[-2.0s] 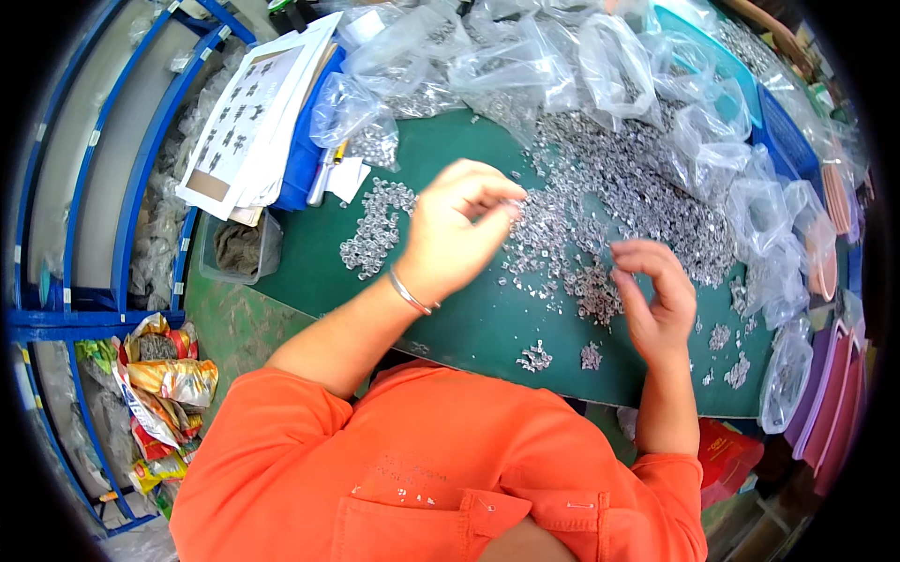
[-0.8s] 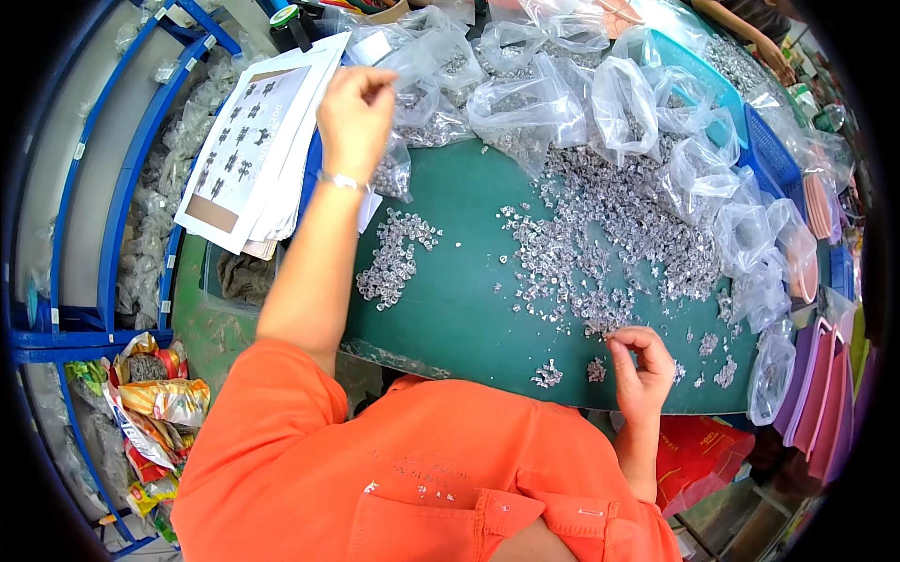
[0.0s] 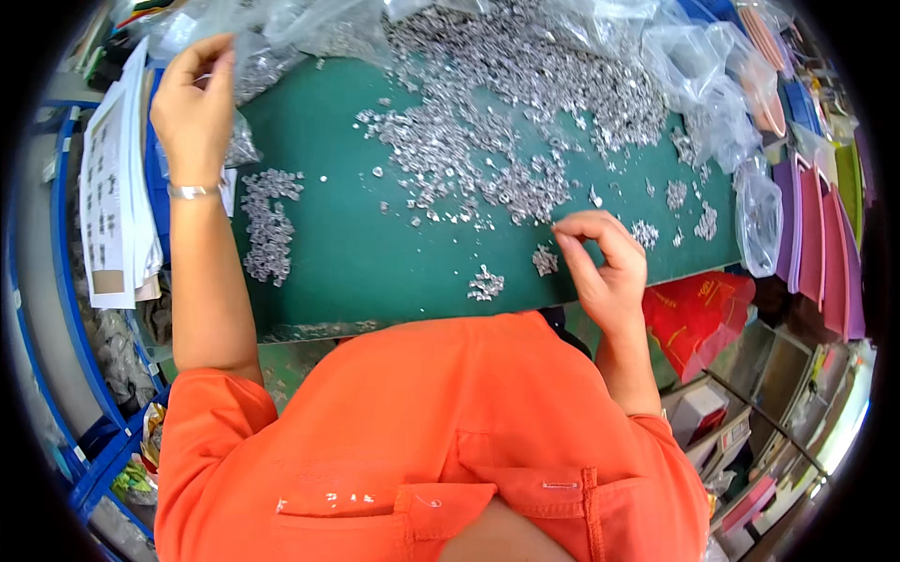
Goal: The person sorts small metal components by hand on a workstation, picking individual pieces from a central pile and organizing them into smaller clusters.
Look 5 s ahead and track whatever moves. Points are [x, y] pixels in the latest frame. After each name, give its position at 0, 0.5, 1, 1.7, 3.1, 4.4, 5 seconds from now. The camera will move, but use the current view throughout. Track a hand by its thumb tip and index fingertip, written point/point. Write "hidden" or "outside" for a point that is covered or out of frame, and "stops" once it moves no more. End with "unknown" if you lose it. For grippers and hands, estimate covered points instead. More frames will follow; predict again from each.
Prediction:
left hand: [227, 52]/[224, 41] [427, 191]/[436, 185] [451, 178]/[455, 157] [434, 175]/[442, 165] [522, 263]/[531, 254] [494, 185]/[508, 175] [478, 181]/[490, 173]
right hand: [564, 235]/[564, 230] [510, 188]/[508, 181] [521, 145]/[515, 132] [537, 101]/[521, 90] [548, 267]/[555, 247] [563, 196]/[566, 189] [584, 186]/[582, 181]

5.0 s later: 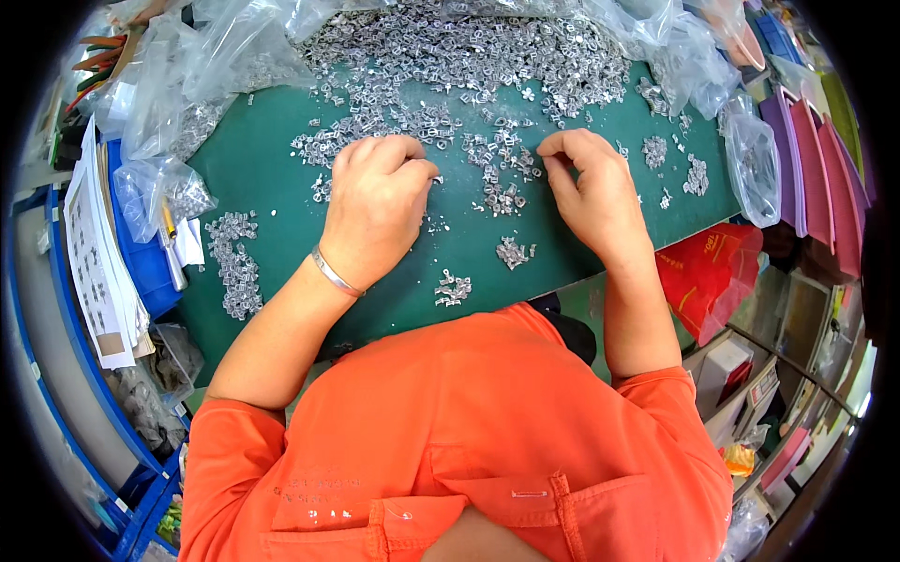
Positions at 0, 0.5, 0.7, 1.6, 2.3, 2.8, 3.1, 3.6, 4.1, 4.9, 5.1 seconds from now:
left hand: [425, 183]/[434, 172] [411, 176]/[419, 165] [397, 169]/[402, 157] [312, 218]/[310, 213] [324, 202]/[315, 188] [327, 220]/[312, 198] [318, 207]/[314, 198] [304, 221]/[317, 202] [343, 248]/[336, 230] [383, 260]/[368, 257] [369, 237]/[361, 227]
right hand: [543, 163]/[540, 158] [477, 164]/[478, 159] [469, 167]/[470, 159] [461, 191]/[456, 184] [405, 201]/[385, 187] [366, 177]/[356, 170] [402, 175]/[392, 169] [400, 191]/[385, 185] [407, 222]/[397, 217] [399, 264]/[379, 248] [426, 221]/[420, 208]

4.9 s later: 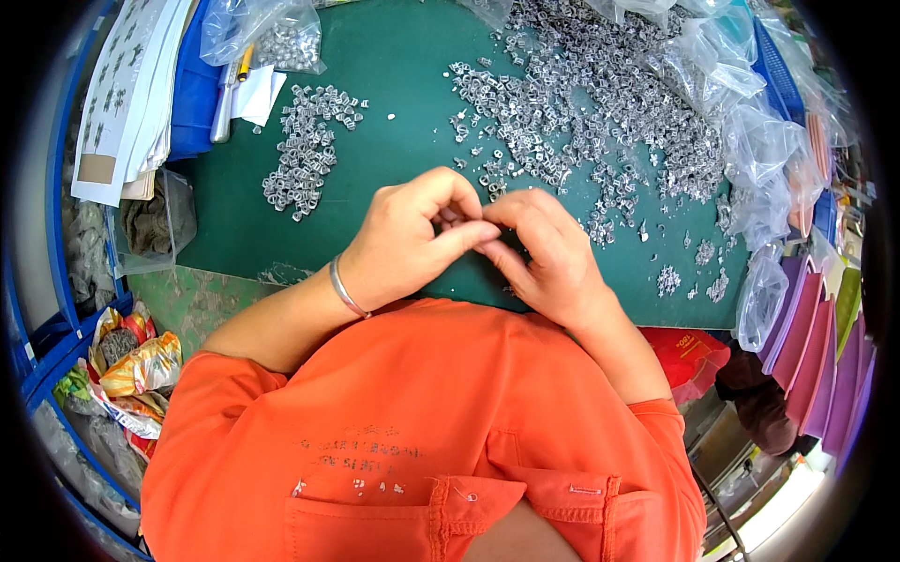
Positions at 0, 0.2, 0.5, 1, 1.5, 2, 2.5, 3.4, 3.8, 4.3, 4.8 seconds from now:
small silver metal piece: hidden [541, 206] [567, 213] [574, 216] [572, 216] [578, 194] hidden hidden hidden hidden hidden
small silver metal piece: hidden hidden hidden hidden hidden hidden hidden [501, 153] [509, 164] [525, 172] hidden
small silver metal piece: hidden hidden hidden hidden hidden hidden hidden [448, 189] [477, 176] [437, 176] hidden
left hand: [482, 224]/[470, 214] [476, 195]/[478, 182] [465, 192]/[476, 178] [444, 177]/[443, 171] [360, 146]/[362, 134] [437, 178]/[446, 166] [409, 174]/[413, 167] [447, 174]/[452, 169] [460, 171]/[480, 164] [436, 170]/[467, 161] [372, 138]/[392, 132]
right hand: [493, 236]/[493, 212] [535, 211]/[539, 197] [559, 215]/[554, 202] [568, 218]/[566, 206] [567, 219]/[565, 207] [572, 200]/[564, 185] unknown

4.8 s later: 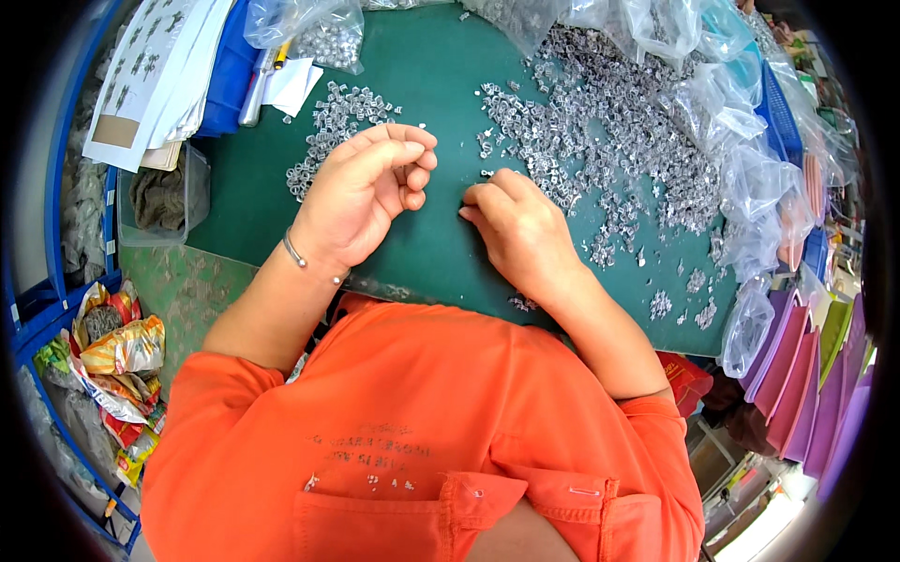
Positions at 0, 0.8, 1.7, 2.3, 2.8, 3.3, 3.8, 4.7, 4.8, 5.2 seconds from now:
small silver metal connector: hidden hidden hidden [485, 177] [465, 165] hidden hidden hidden hidden hidden
small silver metal piece: hidden hidden hidden [521, 125] [570, 141] hidden hidden hidden hidden hidden
left hand: [406, 144]/[426, 141] [475, 168]/[478, 163] [443, 172]/[441, 165] [463, 172]/[467, 167] [448, 158]/[462, 160] [493, 183]/[495, 173] [483, 201]/[486, 191] [472, 146]/[516, 162] [465, 142]/[498, 147] outside
right hand: [472, 211]/[477, 200] [511, 150]/[512, 141] [482, 143]/[486, 142] [540, 129]/[528, 128] [578, 145]/[562, 134] [516, 233]/[516, 222] [517, 193]/[525, 190] [462, 206]/[451, 174] [477, 212]/[470, 176] [608, 250]/[611, 244]

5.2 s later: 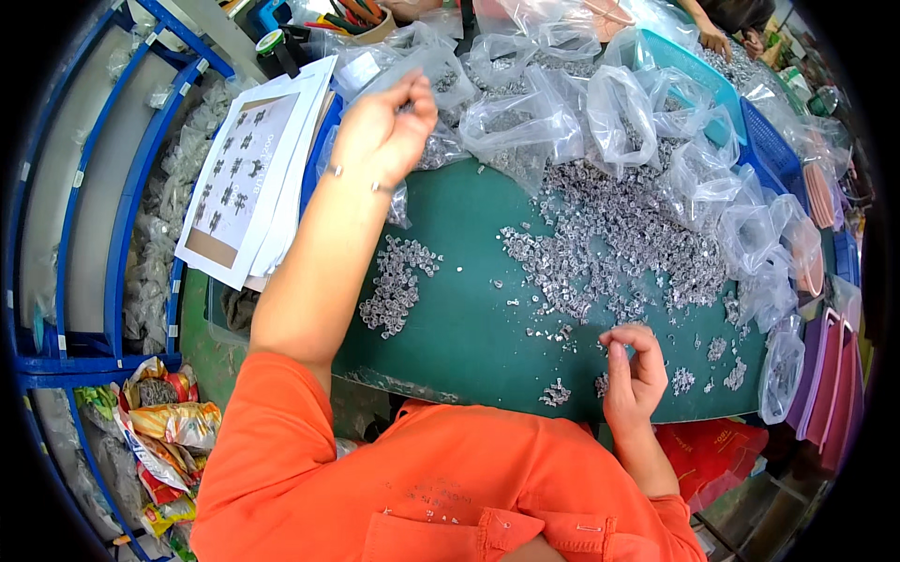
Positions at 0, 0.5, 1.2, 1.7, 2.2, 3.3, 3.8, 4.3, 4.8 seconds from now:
small silver metal piece: hidden hidden hidden hidden hidden [595, 248] [612, 272] hidden hidden
left hand: [413, 87]/[421, 75] [405, 53]/[406, 48] [473, 88]/[474, 67] [528, 309]/[546, 292] [550, 312]/[564, 294] [545, 306]/[552, 300] [543, 302]/[551, 296] [526, 310]/[532, 303] [527, 330]/[537, 317]
right hand: [612, 342]/[612, 337] [639, 364]/[638, 357] [586, 326]/[588, 304] [588, 319]/[585, 299] [604, 279]/[601, 265] [599, 255]/[603, 237] [609, 279]/[632, 244] [744, 103]/[735, 93] [602, 291]/[598, 278]

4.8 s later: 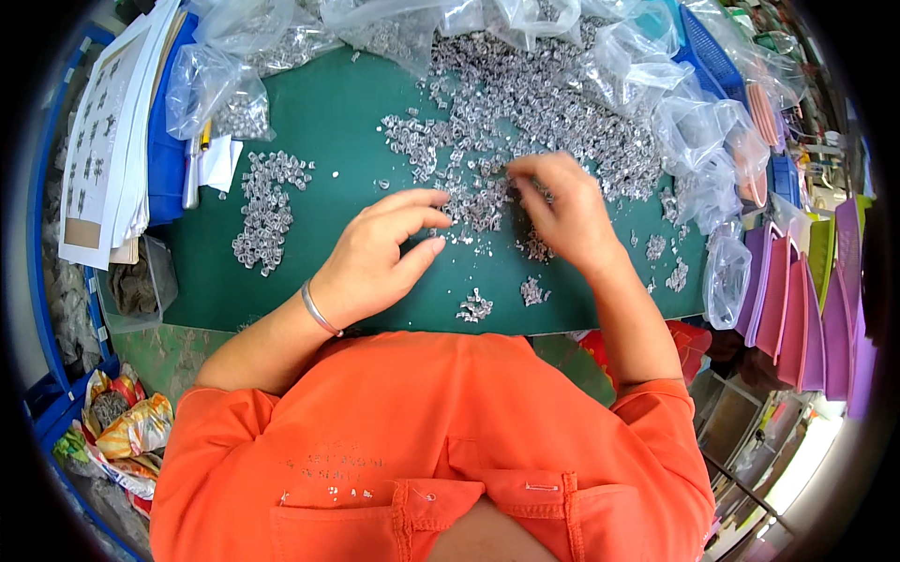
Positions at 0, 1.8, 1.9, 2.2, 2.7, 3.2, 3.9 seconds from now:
small silver ring charm: hidden hidden hidden [469, 176] [467, 199] [475, 199] [238, 14]
left hand: [431, 238]/[441, 220] [452, 173]/[456, 166] [451, 174]/[455, 167] [460, 184]/[460, 172] [460, 202]/[455, 177] [465, 214]/[461, 185] [237, 19]/[233, 10]
right hand: [519, 184]/[512, 168] [500, 176]/[495, 173] [498, 179]/[492, 175] [480, 177]/[483, 176] [483, 206]/[478, 189] [482, 207]/[486, 187] [512, 190]/[509, 183]

